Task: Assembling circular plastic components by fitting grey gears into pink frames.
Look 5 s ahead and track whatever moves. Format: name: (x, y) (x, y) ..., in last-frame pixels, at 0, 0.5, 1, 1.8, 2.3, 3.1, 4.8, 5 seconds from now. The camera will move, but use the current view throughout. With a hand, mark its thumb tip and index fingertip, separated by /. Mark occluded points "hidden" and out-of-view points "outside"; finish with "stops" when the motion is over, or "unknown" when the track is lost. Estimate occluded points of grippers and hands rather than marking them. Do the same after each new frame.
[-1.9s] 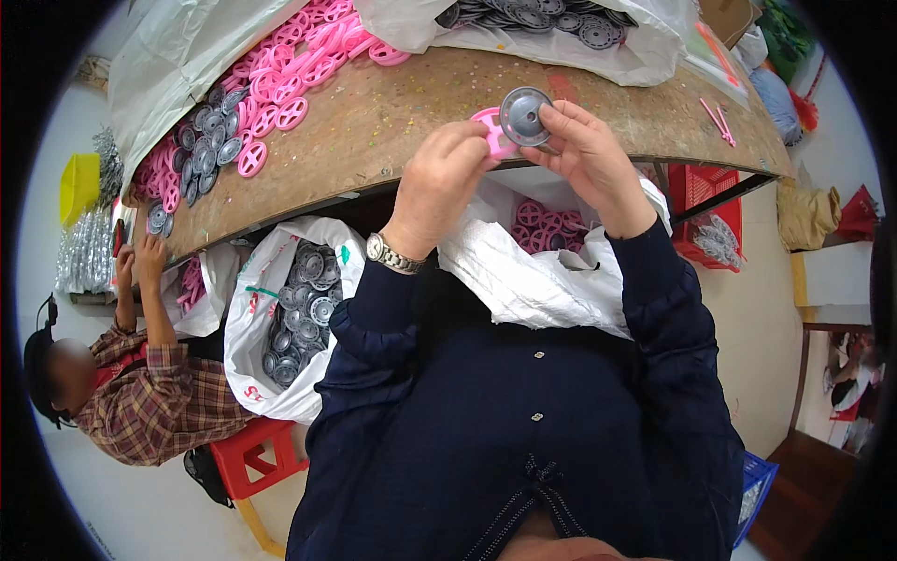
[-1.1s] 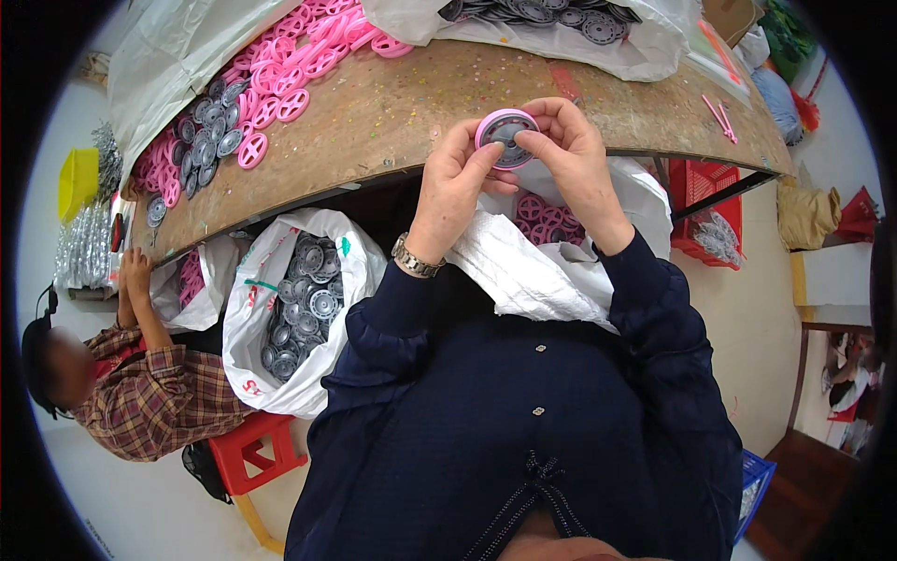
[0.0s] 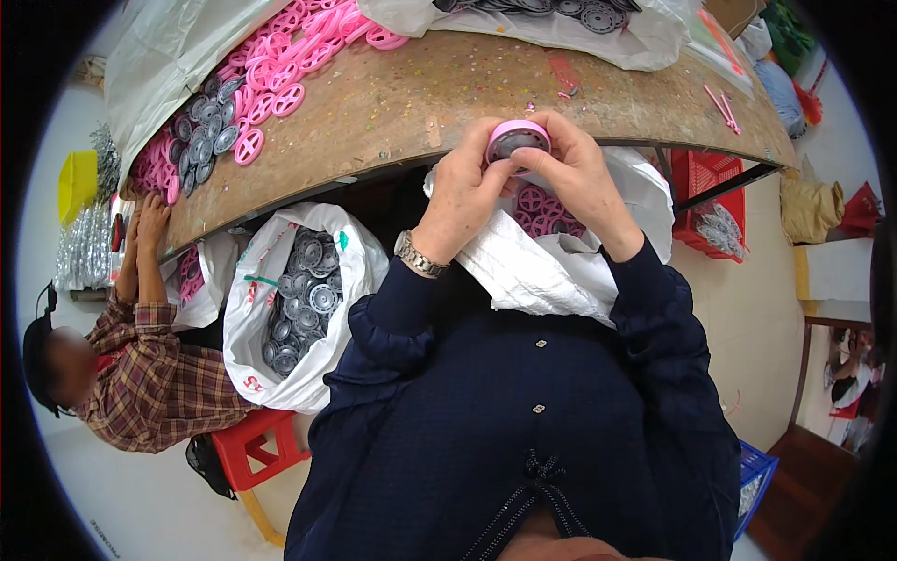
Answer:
pink wheel frame: (519, 143) (537, 158) hidden hidden hidden hidden hidden hidden
grey gear disc: (519, 149) (538, 162) hidden hidden hidden hidden hidden hidden
pink wheel frame: hidden hidden hidden (359, 70) (379, 74) (467, 92) (454, 95) (450, 93)
left hand: (513, 160)/(508, 129) (484, 154)/(473, 114) (306, 112)/(281, 95) (400, 102)/(382, 85) (406, 87)/(384, 64) (450, 123)/(452, 109) (444, 100)/(446, 87) (444, 95)/(446, 86)
right hand: (522, 148)/(516, 137) (540, 164)/(536, 151) (571, 208)/(567, 193) (557, 215)/(551, 198) (550, 214)/(543, 198) (515, 95)/(504, 85) (535, 12)/(551, 15) (541, 18)/(547, 23)

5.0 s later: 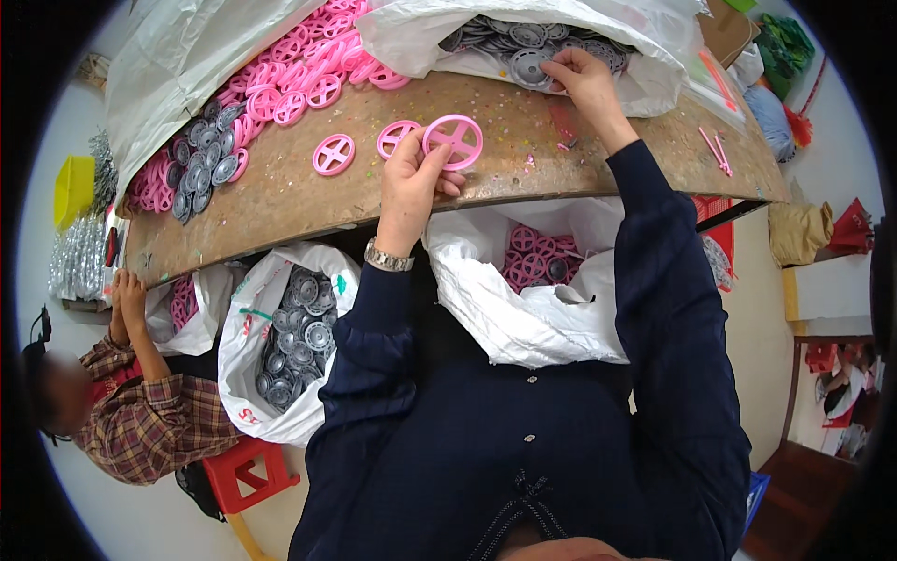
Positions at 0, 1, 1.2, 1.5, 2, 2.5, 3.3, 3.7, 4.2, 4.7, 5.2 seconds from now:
pink wheel frame: (453, 143) (506, 165) (516, 173) (521, 185) (523, 179) (534, 184) hidden hidden hidden hidden hidden
grey gear disc: (531, 67) (507, 172) (515, 181) (521, 194) (522, 182) (534, 186) hidden hidden hidden hidden hidden
pink wheel frame: (399, 139) (399, 139) (399, 139) (399, 139) (399, 139) (399, 139) (427, 144) (447, 151) (449, 154) (467, 160) (487, 169)
grey gear disc: hidden hidden hidden hidden hidden hidden hidden hidden hidden (507, 141) (508, 167)
left hand: (447, 146)/(449, 135) (496, 179)/(500, 161) (500, 185)/(507, 168) (511, 191)/(516, 181) (518, 200)/(515, 164) (522, 207)/(521, 168) (444, 151)/(409, 111) (467, 171)/(424, 115) (467, 172)/(430, 113) (473, 159)/(454, 120) (442, 147)/(503, 144)
right hand: (544, 63)/(550, 67) (530, 169)/(537, 154) (530, 180)/(528, 164) (534, 192)/(531, 182) (533, 187)/(530, 175) (540, 197)/(539, 178) (566, 153)/(558, 143) (525, 70)/(533, 60) (532, 57)/(534, 52) (540, 154)/(534, 142) (547, 186)/(537, 174)

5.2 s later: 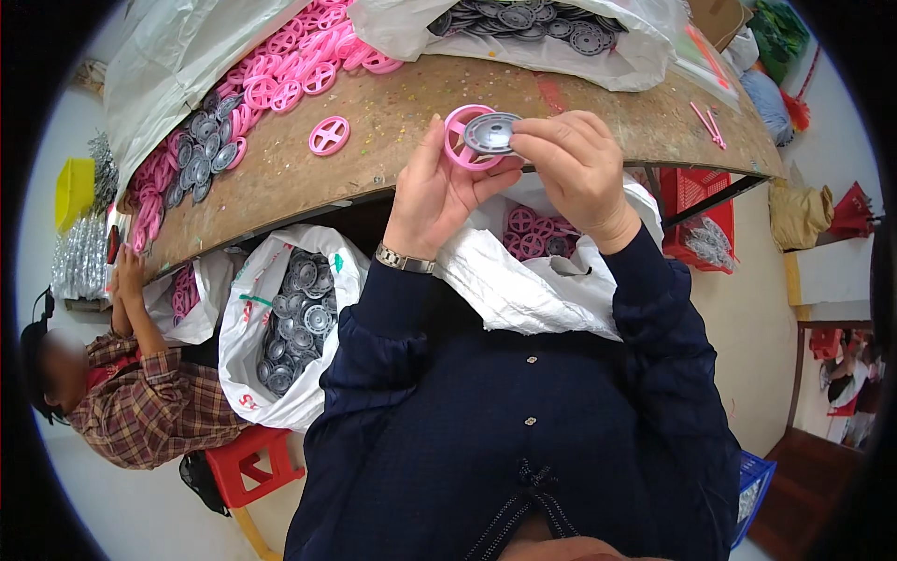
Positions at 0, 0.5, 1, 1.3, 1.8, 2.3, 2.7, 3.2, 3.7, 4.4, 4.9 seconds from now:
pink wheel frame: (474, 137) (476, 134) (501, 157) (520, 163) (513, 176) (519, 174) (549, 215) hidden hidden hidden hidden
grey gear disc: (493, 133) (480, 137) (501, 160) (518, 168) (514, 179) (519, 178) (551, 218) hidden hidden hidden hidden
pink wheel frame: (329, 135) (329, 135) (329, 135) (329, 135) (329, 135) (329, 135) (329, 135) (348, 130) (441, 127) (441, 125) (460, 134)
grey gear disc: hidden hidden hidden hidden hidden hidden hidden hidden hidden (526, 21) (483, 121)
left hand: (430, 120)/(490, 116) (463, 133)/(491, 126) (498, 163)/(502, 135) (511, 174)/(514, 147) (504, 160)/(501, 167) (514, 194)/(514, 158) (407, 137)/(378, 102) (366, 132)/(329, 113) (451, 147)/(424, 98) (454, 143)/(421, 91) (474, 157)/(444, 95)
right hand: (533, 151)/(521, 138) (519, 172)/(506, 153) (523, 157)/(514, 140) (531, 162)/(524, 155) (515, 180)/(514, 163) (524, 176)/(517, 165) (555, 212)/(550, 202) (546, 164)/(540, 154) (528, 39)/(532, 20) (531, 16)/(534, 12) (500, 112)/(504, 117)

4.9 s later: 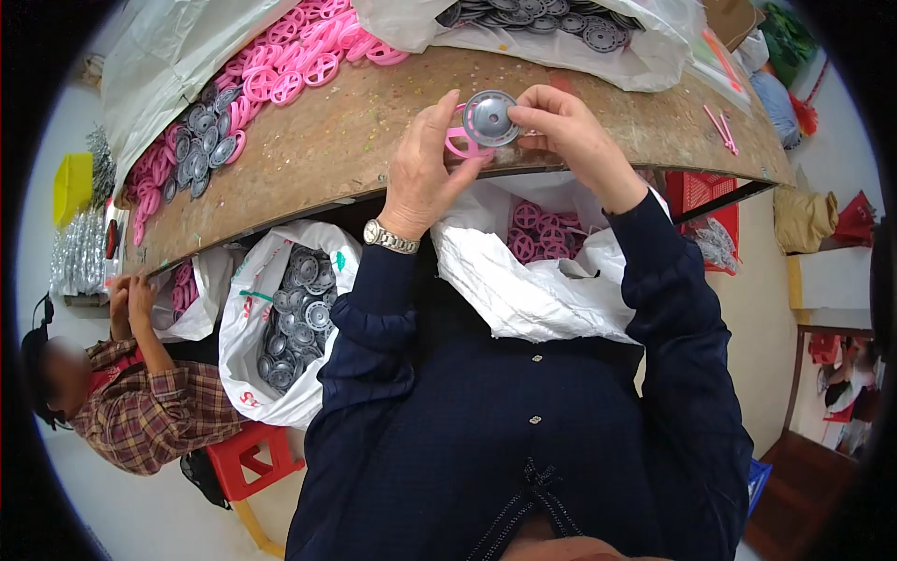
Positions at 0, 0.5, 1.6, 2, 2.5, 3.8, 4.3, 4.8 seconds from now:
pink wheel frame: (468, 132) (486, 141) (518, 154) (512, 157) (529, 165) hidden hidden hidden
grey gear disc: (492, 118) (489, 129) (513, 156) (508, 153) (526, 164) hidden hidden hidden
left hand: (481, 155)/(452, 91) (489, 148)/(469, 111) (502, 156)/(505, 143) (507, 166)/(499, 135) (517, 177)/(509, 144) (374, 67)/(357, 56) (366, 17)/(366, 1) (366, 32)/(366, 25)
right hand: (510, 110)/(514, 115) (509, 128)/(517, 127) (523, 155)/(520, 143) (523, 157)/(515, 142) (532, 165)/(525, 143) (547, 247)/(545, 230) (549, 248)/(547, 235) (543, 248)/(538, 234)

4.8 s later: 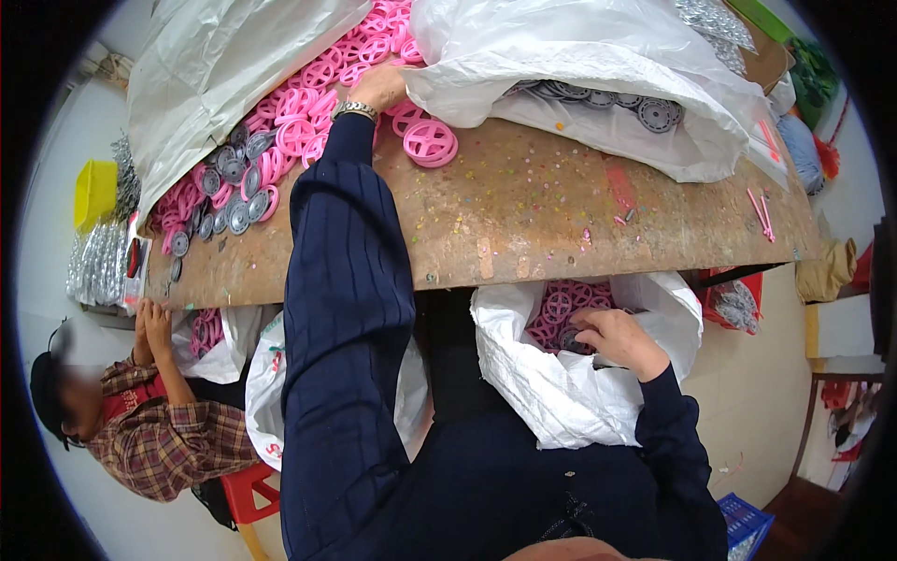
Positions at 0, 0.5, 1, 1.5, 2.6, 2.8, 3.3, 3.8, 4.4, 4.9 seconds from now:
pink wheel frame: hidden hidden hidden hidden (417, 204) (420, 204) (492, 267) (545, 270) (539, 229) (544, 236)
grey gear disc: hidden hidden hidden hidden hidden hidden hidden hidden (672, 127) (654, 113)
bunch of pink wheel frames: (412, 119) (429, 150) (435, 161) (433, 176) (441, 186) stops
left hand: (422, 82)/(421, 73) (432, 132)/(423, 112) (447, 175)/(443, 138) (487, 196)/(467, 142) (434, 225)/(403, 183) (439, 223)/(404, 174) (501, 273)/(489, 201) (542, 291)/(523, 228) (529, 234)/(531, 211) (537, 239)/(538, 222)
right hand: (583, 336)/(579, 320) (582, 337)/(578, 321) (582, 340)/(578, 323) (586, 338)/(580, 321) (592, 343)/(585, 324) (592, 345)/(585, 326) (579, 305)/(568, 281) (569, 271)/(562, 266) (643, 168)/(644, 160) (645, 119)/(664, 114)

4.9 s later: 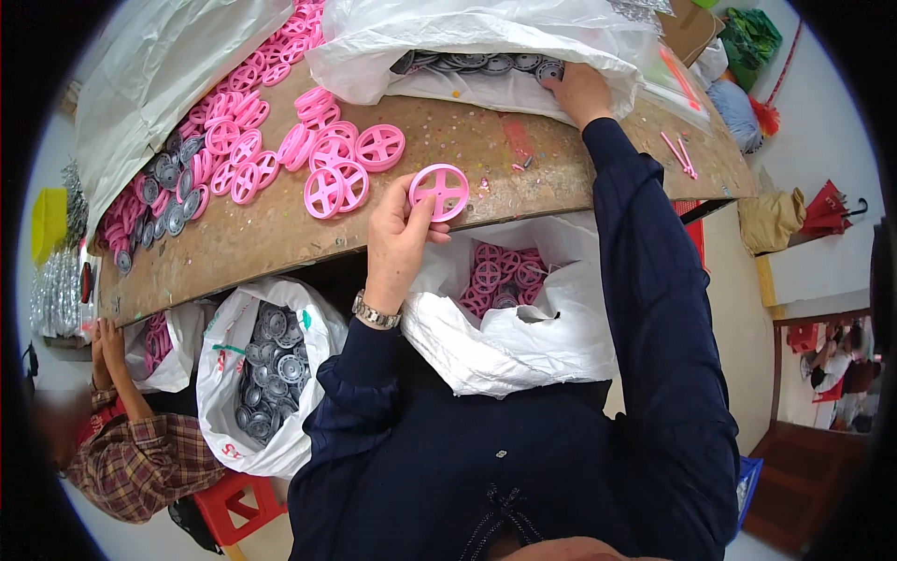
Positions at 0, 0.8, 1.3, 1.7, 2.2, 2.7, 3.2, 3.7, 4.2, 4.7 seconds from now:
pink wheel frame: (439, 192) (467, 186) (483, 209) (488, 211) (496, 219) hidden hidden hidden hidden hidden
grey gear disc: (552, 72) (470, 195) (484, 223) (487, 221) (497, 230) hidden hidden hidden hidden hidden
pink wheel frame: hidden hidden hidden hidden hidden hidden (375, 141) (470, 181) (446, 174) (451, 183)
left hand: (430, 195)/(432, 180) (460, 199)/(461, 178) (473, 218)/(479, 201) (485, 231)/(480, 197) (490, 243)/(481, 202) (389, 175)/(374, 148) (384, 156)/(382, 147) (437, 183)/(447, 176) (428, 177)/(434, 172) (433, 187)/(438, 180)
right hand: (545, 78)/(564, 72) (486, 188)/(497, 179) (500, 212)/(494, 200) (498, 214)/(492, 205) (502, 232)/(497, 210) (540, 253)/(541, 235) (503, 263)/(496, 243) (482, 177)/(478, 158) (535, 93)/(538, 82) (559, 20)/(558, 8)

